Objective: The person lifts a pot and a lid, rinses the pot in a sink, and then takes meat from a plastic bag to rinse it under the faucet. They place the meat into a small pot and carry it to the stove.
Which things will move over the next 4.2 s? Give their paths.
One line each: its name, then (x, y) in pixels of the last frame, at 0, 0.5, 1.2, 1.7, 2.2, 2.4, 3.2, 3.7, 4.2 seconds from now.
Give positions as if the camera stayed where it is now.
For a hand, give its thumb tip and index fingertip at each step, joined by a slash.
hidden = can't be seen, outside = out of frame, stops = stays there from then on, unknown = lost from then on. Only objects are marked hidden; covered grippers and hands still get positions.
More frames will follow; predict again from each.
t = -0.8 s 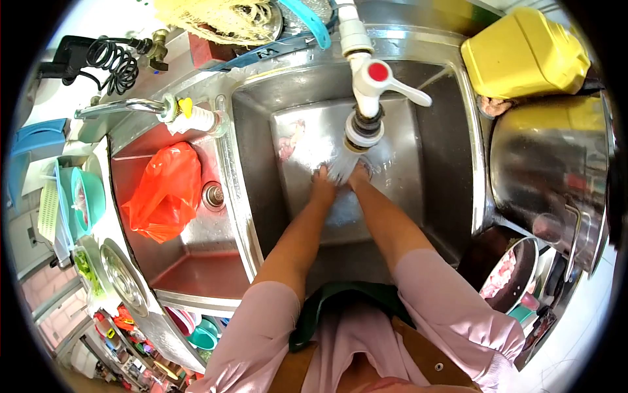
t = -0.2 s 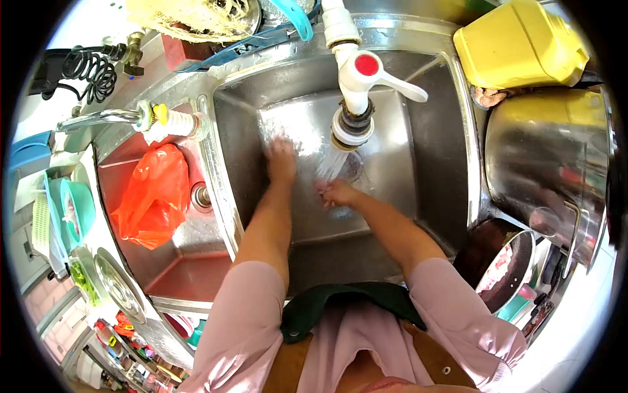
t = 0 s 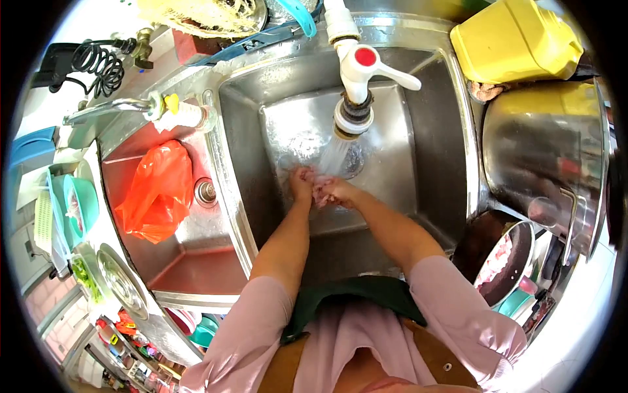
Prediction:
handful of raw meat pieces: (318, 188) (337, 167) (307, 206) (393, 229) (513, 281) hidden hidden hidden hidden
left hand: (304, 169)/(305, 165) (329, 150)/(338, 152) (282, 206)/(293, 200) (398, 220)/(415, 219) (531, 302)/(531, 273) (474, 245)/(466, 235) (259, 226)/(266, 227) (261, 230)/(265, 228) (293, 201)/(295, 187)
right hand: (321, 194)/(314, 188) (340, 158)/(340, 152) (380, 186)/(381, 173) (440, 242)/(444, 234) (510, 279)/(518, 263) (515, 284)/(521, 271) (340, 171)/(339, 163) (337, 170)/(338, 165) (310, 197)/(300, 192)

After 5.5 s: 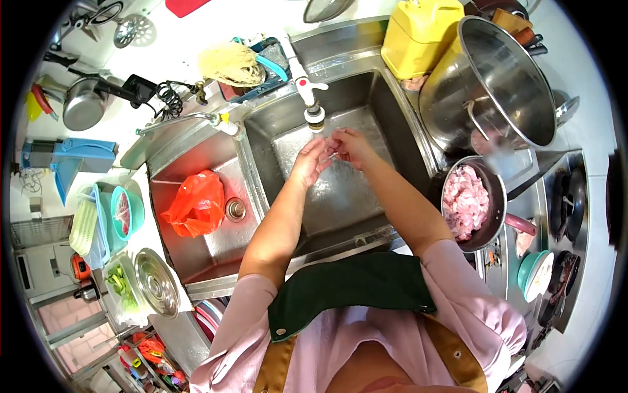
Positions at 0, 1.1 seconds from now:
left hand: (323, 145)/(325, 142) (327, 90)/(313, 82)
right hand: (336, 136)/(335, 136) (506, 198)/(509, 187)

